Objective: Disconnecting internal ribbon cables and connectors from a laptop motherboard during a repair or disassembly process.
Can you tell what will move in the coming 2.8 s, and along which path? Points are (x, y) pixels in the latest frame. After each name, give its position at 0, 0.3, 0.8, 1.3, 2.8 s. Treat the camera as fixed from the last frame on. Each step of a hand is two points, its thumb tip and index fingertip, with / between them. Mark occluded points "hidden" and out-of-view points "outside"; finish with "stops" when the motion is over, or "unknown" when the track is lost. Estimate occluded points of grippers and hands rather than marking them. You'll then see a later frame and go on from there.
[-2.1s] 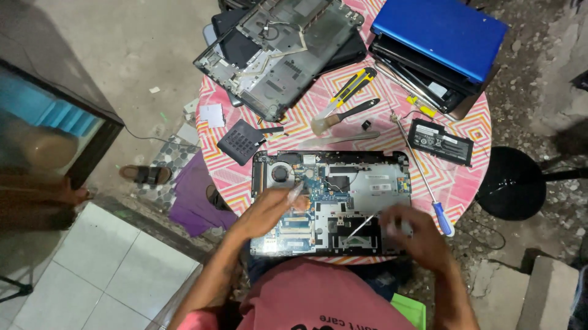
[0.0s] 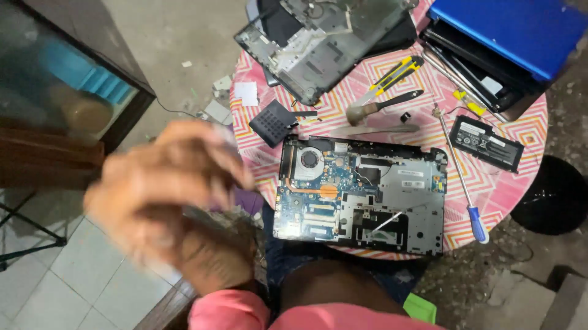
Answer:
small white square plate: (245, 93) (243, 94) (235, 97) (211, 106) (327, 190)
left hand: (161, 244)/(217, 201) (243, 91)/(225, 73) (247, 104)/(232, 92) (215, 100)/(212, 96) (286, 180)/(290, 171)
right hand: (499, 317)/(498, 312) (431, 254)/(432, 253) (412, 241)/(411, 239) (411, 240)/(411, 238) (334, 194)/(336, 175)

